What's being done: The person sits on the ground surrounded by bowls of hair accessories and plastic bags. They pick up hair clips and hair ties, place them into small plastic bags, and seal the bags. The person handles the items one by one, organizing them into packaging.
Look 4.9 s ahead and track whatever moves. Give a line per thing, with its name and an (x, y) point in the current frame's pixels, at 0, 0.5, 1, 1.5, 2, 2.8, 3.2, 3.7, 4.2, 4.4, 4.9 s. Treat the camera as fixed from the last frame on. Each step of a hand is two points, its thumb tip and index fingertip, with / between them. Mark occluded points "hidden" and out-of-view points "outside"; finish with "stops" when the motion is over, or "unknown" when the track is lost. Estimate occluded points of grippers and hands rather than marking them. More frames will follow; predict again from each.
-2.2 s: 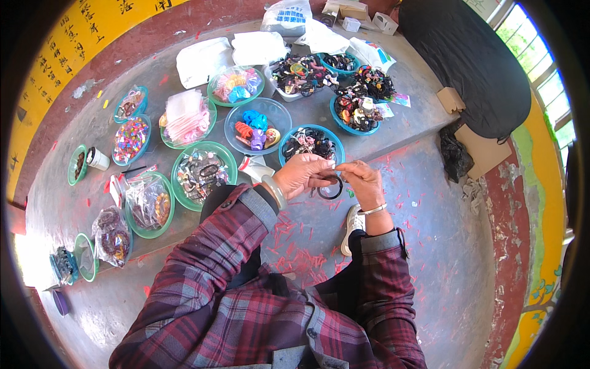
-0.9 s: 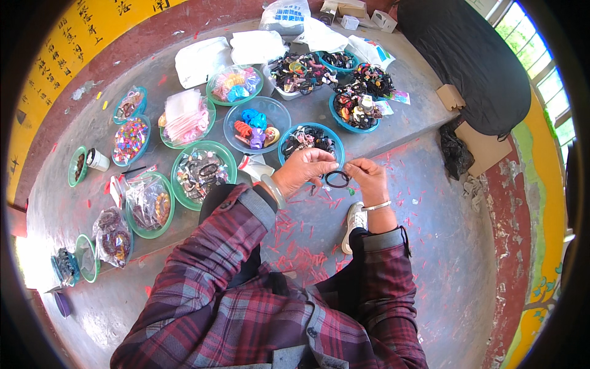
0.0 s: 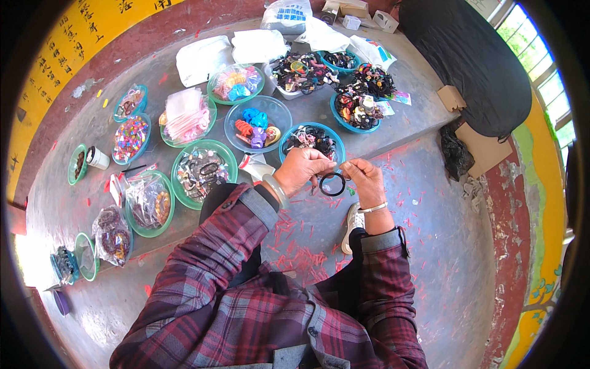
black hair tie: (332, 184) (333, 189) (333, 186) (235, 156) (195, 178) stops
stack of small clear bags with red strips: (258, 168) (258, 168) (258, 168) (258, 168) (258, 168) (261, 166) (259, 169) (261, 171) (306, 180) (316, 199) (317, 207)
left hand: (332, 163)/(331, 168) (332, 168)/(335, 169) (329, 168)/(332, 169) (210, 148)/(217, 143) (179, 173)/(177, 170) (266, 170)/(268, 173) (257, 168)/(256, 171) (256, 173)/(253, 174) (298, 183)/(294, 178) (309, 199)/(304, 193) (311, 191)/(321, 189)
right hand: (346, 165)/(343, 167) (338, 174)/(339, 173) (350, 173)/(349, 173) (365, 171)/(358, 175) (353, 175)/(347, 179) (344, 182)/(340, 187) (338, 186)/(334, 191) (336, 186)/(331, 191) (327, 178)/(327, 176) (321, 188)/(323, 186) (326, 189)/(322, 185)

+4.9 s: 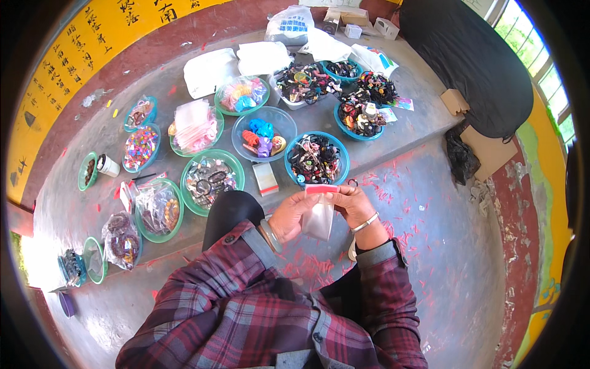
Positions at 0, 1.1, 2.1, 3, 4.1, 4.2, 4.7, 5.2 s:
stack of small clear bags with red strips: (319, 211) (316, 205) (313, 205) (316, 207) (293, 204) (281, 199) (265, 178) (266, 178)
single small clear bag with red strip: hidden hidden hidden hidden (379, 172) (373, 172) (332, 180) (326, 184)
left hand: (314, 196)/(324, 194) (313, 198)/(319, 197) (313, 197)/(320, 199) (317, 203)/(322, 200) (292, 203)/(294, 196) (277, 197)/(278, 191) (272, 182)/(266, 177) (324, 190)/(324, 178)
right hand: (329, 194)/(325, 191) (331, 189)/(336, 189) (324, 194)/(328, 189) (329, 194)/(332, 191) (376, 173)/(374, 174) (367, 175)/(364, 176) (349, 180)/(346, 182) (334, 190)/(333, 186)

